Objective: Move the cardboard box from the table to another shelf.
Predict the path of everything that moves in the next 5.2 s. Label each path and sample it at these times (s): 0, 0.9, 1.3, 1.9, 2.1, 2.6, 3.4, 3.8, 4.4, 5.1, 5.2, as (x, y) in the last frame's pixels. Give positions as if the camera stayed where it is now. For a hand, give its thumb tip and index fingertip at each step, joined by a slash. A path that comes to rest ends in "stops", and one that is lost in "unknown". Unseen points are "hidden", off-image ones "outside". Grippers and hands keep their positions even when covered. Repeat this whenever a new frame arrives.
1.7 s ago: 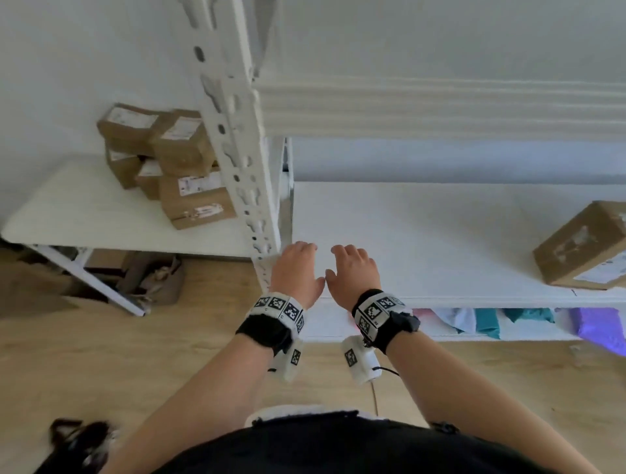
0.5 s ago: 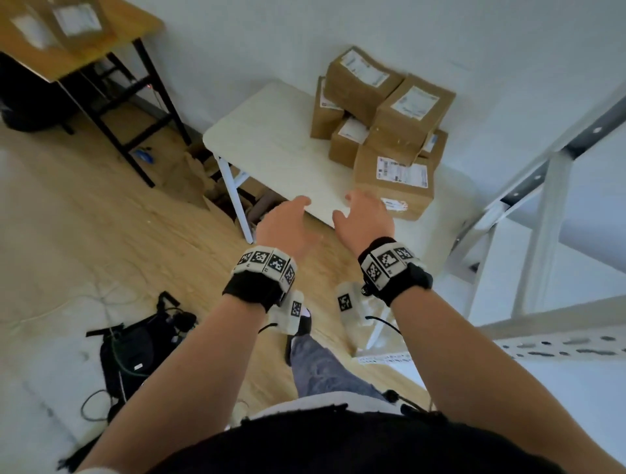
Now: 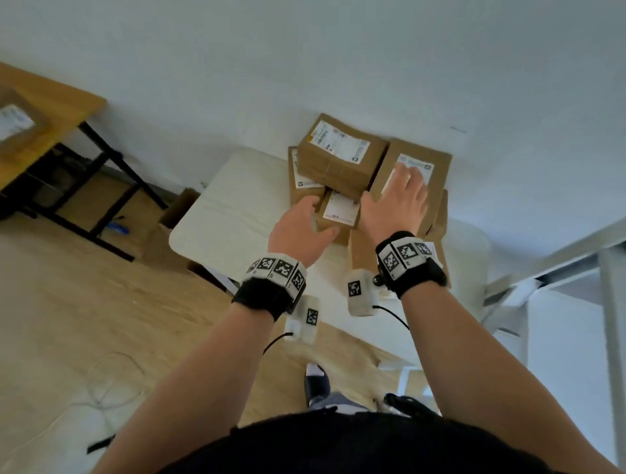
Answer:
cardboard box with white label: (416, 181) (419, 174) (435, 195) (408, 340) (395, 398) outside outside outside outside outside outside
left hand: (338, 224)/(317, 197) (394, 173)/(390, 173) (405, 162)/(401, 150) (388, 319)/(384, 304) (393, 434)/(389, 394) outside outside outside outside outside outside
right hand: (371, 194)/(400, 166) (429, 177)/(443, 189) (435, 192)/(444, 217) (406, 368)/(428, 398) (414, 434)/(456, 462) outside outside unknown

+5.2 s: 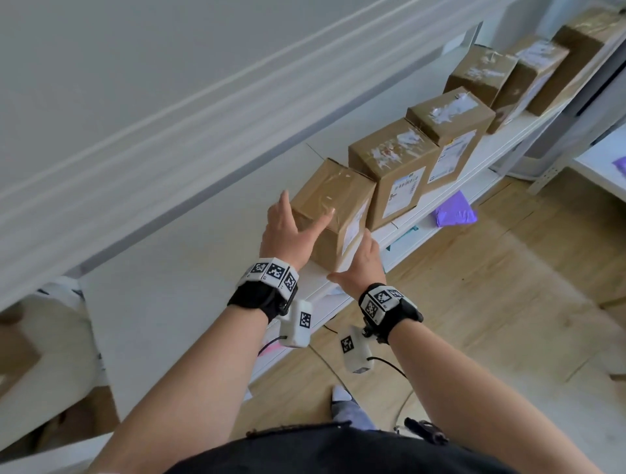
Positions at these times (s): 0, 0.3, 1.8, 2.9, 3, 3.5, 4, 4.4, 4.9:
cardboard box with white label: (335, 210) (325, 229) stops
left hand: (332, 211)/(284, 190) (290, 255)/(260, 231) outside outside outside outside outside outside outside
right hand: (328, 275)/(368, 229) (320, 290)/(350, 237) outside outside outside outside outside outside outside

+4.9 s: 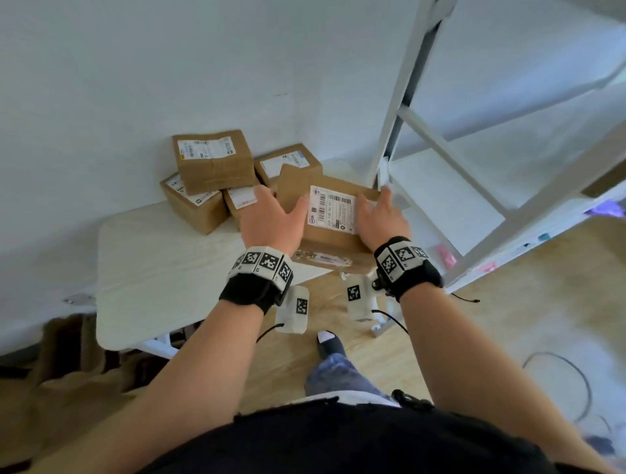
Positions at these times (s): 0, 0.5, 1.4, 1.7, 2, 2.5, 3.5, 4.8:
large cardboard box with torn side sticker: (328, 217) (439, 280) outside outside outside (625, 157) (604, 181) (604, 181)
left hand: (306, 193)/(276, 197) (444, 268)/(416, 245) outside outside outside outside outside (354, 252)/(341, 211)
right hand: (362, 195)/(383, 189) (497, 275)/(510, 283) outside outside outside outside outside (377, 251)/(383, 221)

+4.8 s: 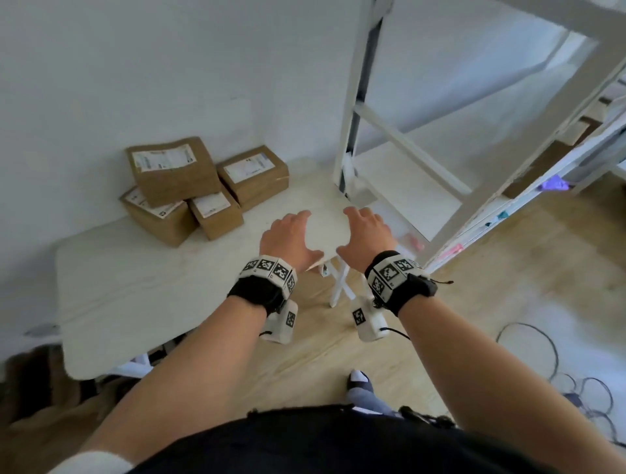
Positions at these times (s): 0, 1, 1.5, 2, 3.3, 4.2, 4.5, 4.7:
cardboard box with yellow-marked label: (173, 170) (166, 150) (170, 154) (185, 158) (428, 260) (555, 211) (572, 165) (547, 151)
left hand: (322, 249)/(305, 209) (171, 166)/(125, 155) (174, 165)/(131, 165) (172, 166)/(141, 156) (419, 270)/(399, 208) (563, 238)/(555, 186) (576, 191)/(569, 146) (558, 174)/(549, 137)
right hand: (344, 245)/(347, 215) (199, 174)/(194, 142) (208, 182)/(194, 138) (212, 191)/(216, 137) (403, 311)/(475, 250) (514, 252)/(618, 203) (545, 204)/outside (536, 190)/(582, 136)

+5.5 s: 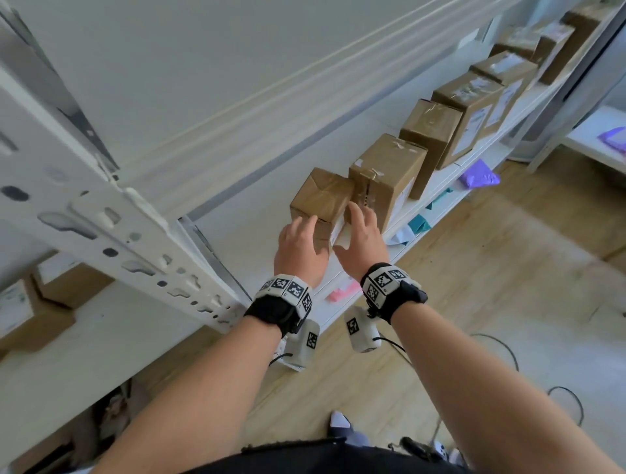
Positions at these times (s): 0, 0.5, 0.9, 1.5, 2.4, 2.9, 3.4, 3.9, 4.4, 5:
cardboard box with blue-marked label: (70, 279) (70, 279) (70, 279) (70, 279) (86, 260) (94, 261) (77, 249) (77, 290) (129, 371) (267, 398)
left hand: (322, 245)/(312, 215) (318, 323)/(308, 285) (217, 402)/(216, 355) (53, 376)/(27, 336) (76, 275)/(42, 248) (83, 281)/(55, 249) (71, 277)/(23, 250) (55, 340)/(5, 301) (86, 448)/(62, 360) (234, 433)/(217, 372)
right hand: (337, 248)/(351, 206) (329, 325)/(344, 279) (259, 399)/(269, 366) (86, 363)/(86, 328) (100, 259)/(97, 230) (107, 264)/(95, 224) (62, 272)/(91, 220) (37, 298)/(87, 264) (67, 401)/(122, 350) (243, 439)/(269, 358)

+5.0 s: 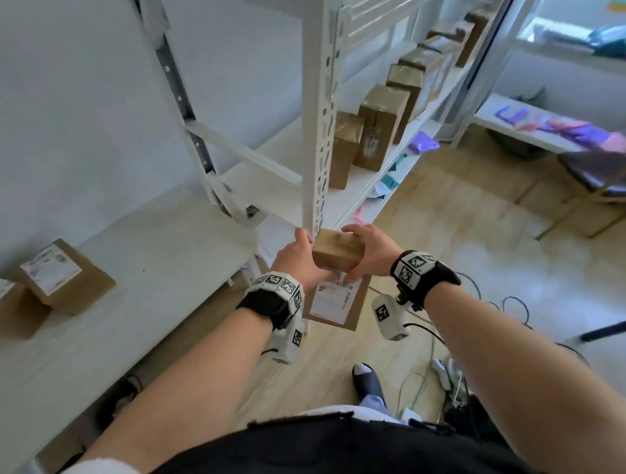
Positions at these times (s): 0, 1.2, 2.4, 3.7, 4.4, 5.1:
cardboard box with blue-marked label: (337, 279) (309, 159) (312, 173) stops
small cardboard box with red-marked label: (64, 277) (64, 277) (64, 277) (64, 277) (68, 274) (70, 261)
left hand: (341, 274)/(313, 240) (360, 169)/(324, 142) (376, 221)/(357, 191) (89, 274)/(41, 267) (80, 263)/(45, 290) (78, 261)/(36, 274)
right hand: (345, 282)/(345, 231) (346, 158)/(323, 124) (379, 207)/(372, 176) (127, 250)/(101, 229) (95, 267)/(80, 246) (86, 245)/(81, 233)

